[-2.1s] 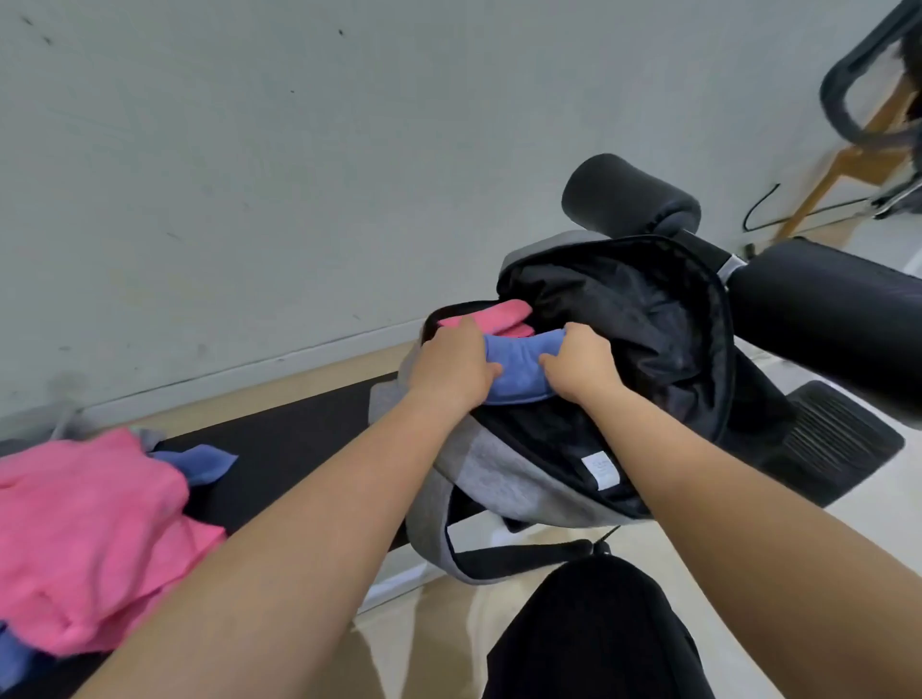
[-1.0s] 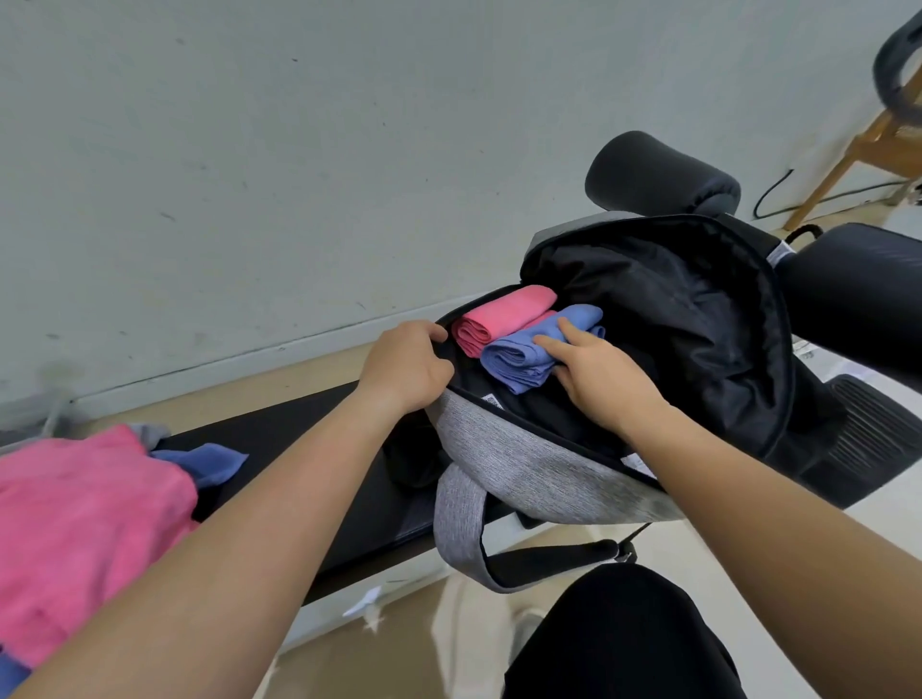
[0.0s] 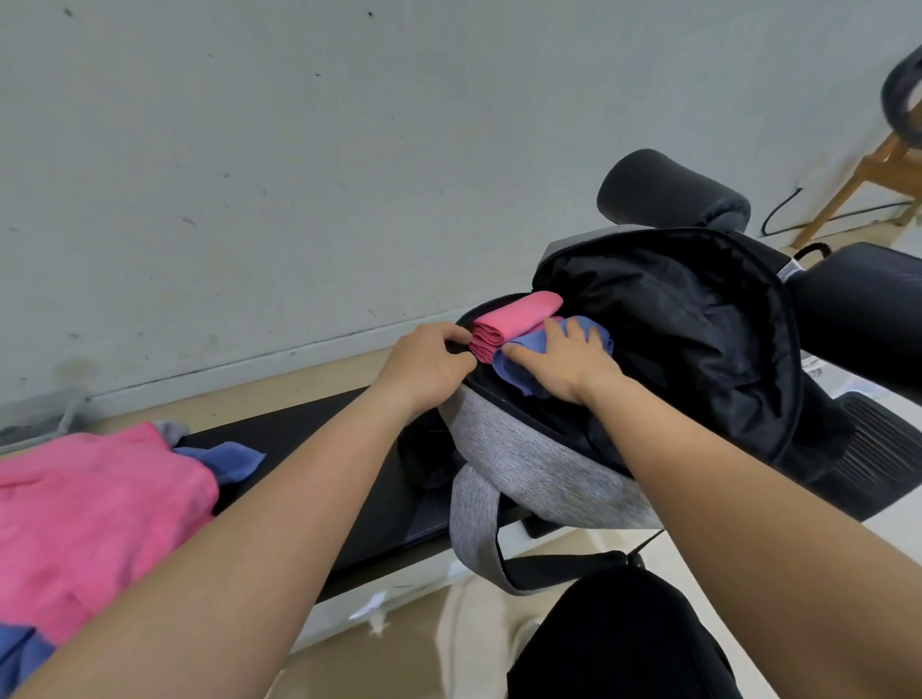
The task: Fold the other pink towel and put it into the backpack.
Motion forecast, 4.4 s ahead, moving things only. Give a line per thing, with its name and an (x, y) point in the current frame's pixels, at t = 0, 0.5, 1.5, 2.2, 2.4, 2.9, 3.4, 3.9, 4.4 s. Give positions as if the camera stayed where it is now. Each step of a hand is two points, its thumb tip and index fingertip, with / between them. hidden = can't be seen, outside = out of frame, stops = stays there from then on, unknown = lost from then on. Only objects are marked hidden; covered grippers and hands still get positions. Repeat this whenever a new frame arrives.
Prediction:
folded blue towel: (553, 355) (542, 373) stops
pink towel: (89, 522) (89, 522) (97, 595) (91, 614) (99, 606) (108, 548) (220, 409) (205, 344) (152, 410)
left hand: (465, 360)/(474, 337) (220, 442)/(236, 408) (92, 612)/(72, 575) (160, 513)/(153, 480) (120, 482)/(133, 473) (58, 465)/(82, 442) outside outside outside
right hand: (506, 346)/(545, 327) (312, 378)/(341, 332) (112, 531)/(105, 541) (117, 449)/(126, 459) (116, 439)/(139, 438) (101, 307)/(111, 319) (280, 104)/(294, 127) (380, 46)/(397, 58) (436, 107)/(438, 100)

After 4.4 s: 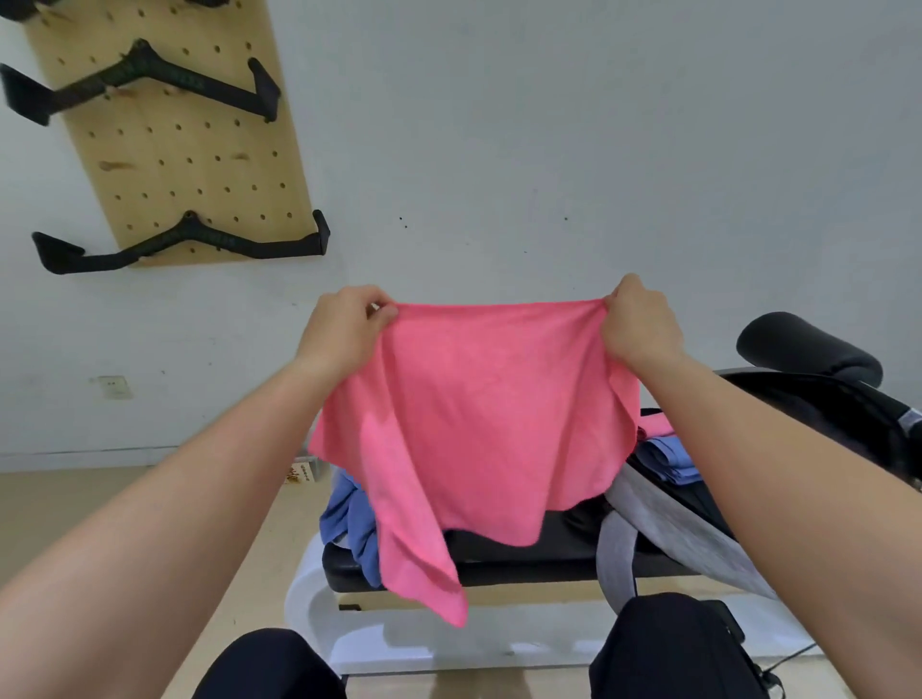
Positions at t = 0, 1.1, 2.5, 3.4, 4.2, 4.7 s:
pink towel: (483, 418) (472, 502) (472, 502) (475, 503) (514, 490) (557, 493)
left hand: (392, 309)/(395, 314) (460, 475)/(466, 463) (483, 492)/(486, 487) (486, 482)/(482, 478) (506, 447)/(504, 434) (538, 411)/(536, 395)
right hand: (625, 307)/(625, 302) (492, 471)/(485, 461) (494, 497)/(491, 475) (494, 498)/(487, 480) (549, 404)/(530, 409) (558, 364)/(539, 368)

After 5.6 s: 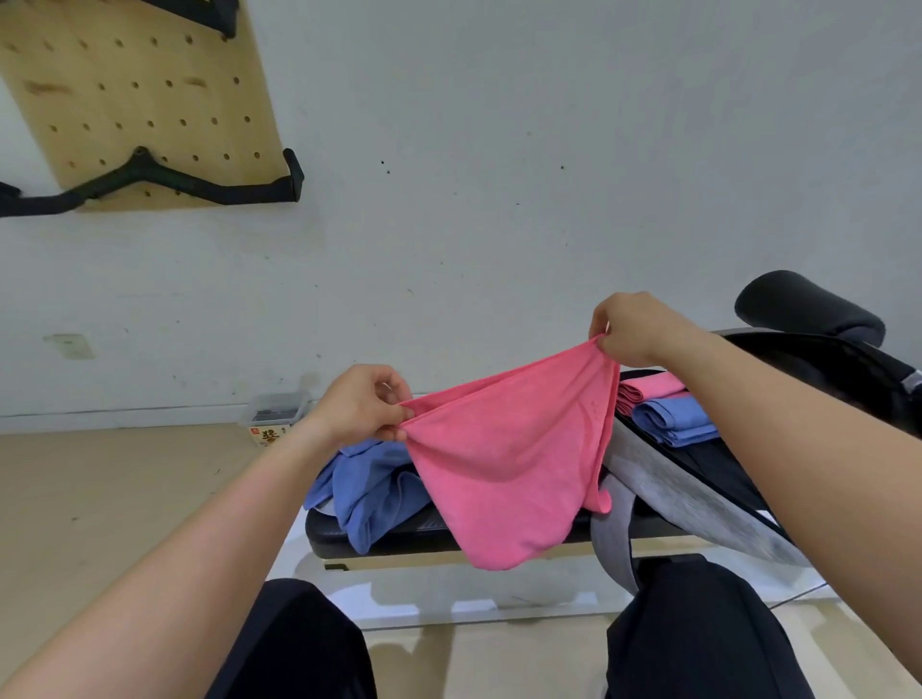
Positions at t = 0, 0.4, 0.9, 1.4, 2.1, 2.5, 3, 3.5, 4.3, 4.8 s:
pink towel: (516, 450) (523, 448) (504, 428) (475, 342) (454, 362) (463, 439) (444, 470) (444, 480) stops
left hand: (404, 416)/(401, 407) (404, 405)/(428, 409) (402, 358)/(400, 348) (350, 272)/(354, 266) (348, 286)/(351, 279) (360, 308)/(359, 304) (497, 487)/(498, 482) (512, 525)/(513, 515) (502, 541)/(507, 498) (510, 503)/(510, 471)
right hand: (613, 336)/(593, 340) (623, 329)/(605, 328) (625, 323)/(610, 326) (607, 258)/(595, 259) (595, 290)/(582, 292) (568, 309)/(560, 310) (518, 394)/(519, 386) (544, 525)/(532, 520) (557, 518)/(553, 513) (537, 503)/(529, 489)

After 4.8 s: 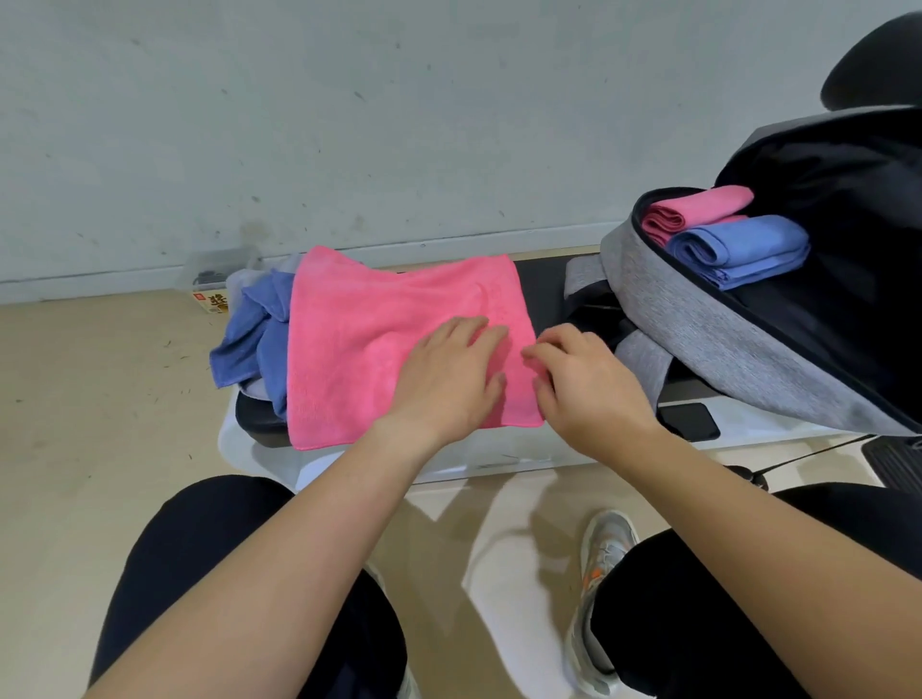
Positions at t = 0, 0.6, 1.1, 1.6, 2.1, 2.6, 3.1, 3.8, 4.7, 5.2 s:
pink towel: (406, 346) (416, 359) (405, 347) (425, 273) (430, 141) (431, 228) (430, 297) (421, 299) (406, 292) (446, 192)
left hand: (501, 374)/(501, 333) (314, 256)/(293, 274) (318, 244)/(312, 237) (361, 257)/(349, 268) (165, 68)/(168, 73) (301, 90)/(306, 106) (422, 176)/(424, 172) (417, 154)/(415, 155) (341, 171)/(349, 156) outside
right hand: (537, 373)/(526, 355) (410, 252)/(392, 255) (342, 218)/(324, 215) (407, 42)/(396, 44) outside (551, 93)/(561, 84) (432, 184)/(427, 180) (433, 187)/(401, 177) (508, 271)/(479, 282) outside

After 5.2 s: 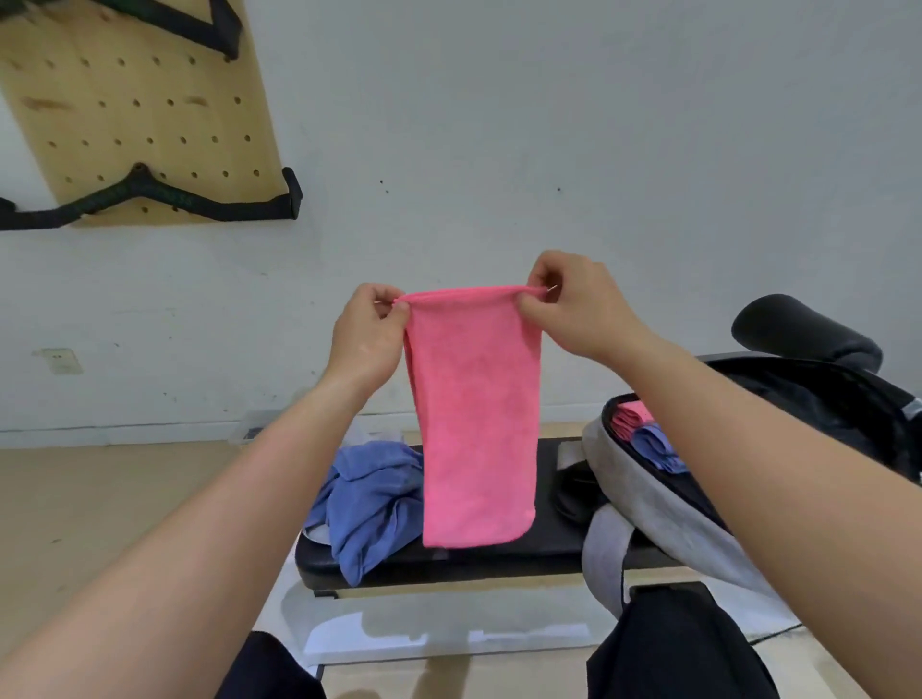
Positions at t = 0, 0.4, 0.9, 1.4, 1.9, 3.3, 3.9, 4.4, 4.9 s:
pink towel: (477, 414) (481, 403) (500, 494) (495, 470) (494, 497) (500, 506) (503, 514) (502, 486) (503, 491)
left hand: (404, 303)/(407, 300) (409, 310)/(415, 307) (445, 386)/(445, 388) (449, 389)/(454, 388) (453, 489)/(460, 485) (494, 493)/(485, 459) (481, 504)/(475, 476) (477, 465)/(472, 449) (472, 476)/(474, 467)
right hand: (527, 300)/(534, 300) (545, 314)/(531, 312) (529, 379)/(522, 387) (526, 386)/(517, 391) (539, 493)/(532, 487) (504, 498)/(508, 462) (518, 508)/(512, 477) (524, 474)/(522, 454) (537, 472)/(530, 464)

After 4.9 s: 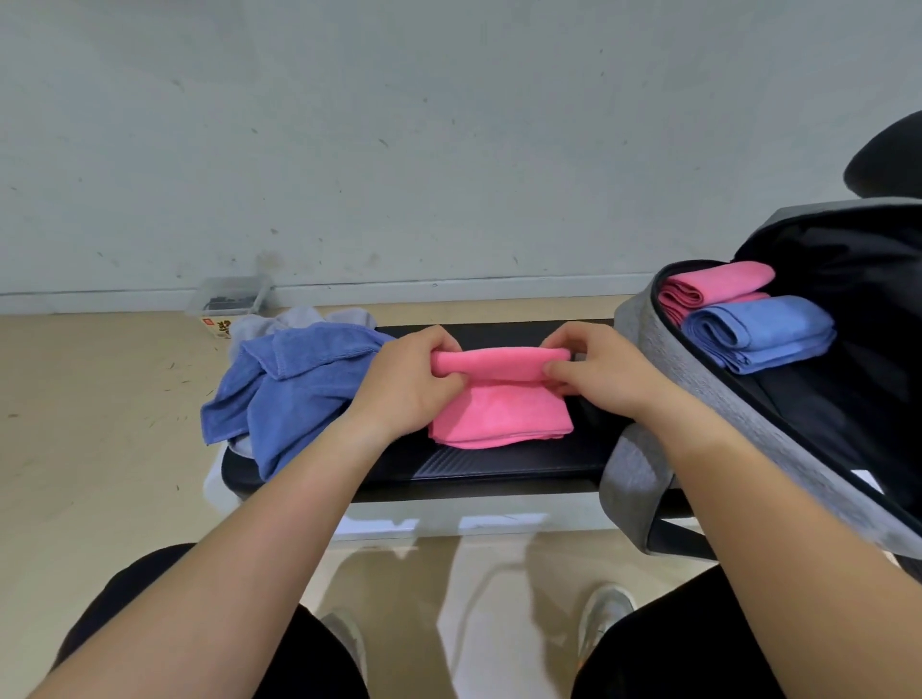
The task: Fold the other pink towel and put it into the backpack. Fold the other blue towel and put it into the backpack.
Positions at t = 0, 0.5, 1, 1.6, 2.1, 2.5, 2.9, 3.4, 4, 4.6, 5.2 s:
pink towel: (500, 395) (496, 417) (504, 417) (492, 419) (551, 451) (848, 355) (821, 386) (841, 381) (844, 361) (841, 360) (860, 381)
left hand: (457, 376)/(461, 363) (458, 440)/(452, 420) (486, 377)/(487, 383) (487, 391)/(486, 366) (534, 448)/(535, 406) (761, 332)/(749, 294) (769, 373)/(738, 341) (730, 370)/(721, 380) (720, 377)/(716, 390) (731, 370)/(731, 376) (447, 330)/(453, 321)
right hand: (549, 370)/(541, 359) (533, 403)/(553, 422) (506, 405)/(524, 368) (503, 404)/(508, 370) (570, 461)/(563, 407) (839, 340)/(876, 304) (835, 378)/(817, 348) (773, 386)/(796, 353) (723, 359)/(809, 335) (747, 355)/(793, 334) (498, 326)/(506, 301)

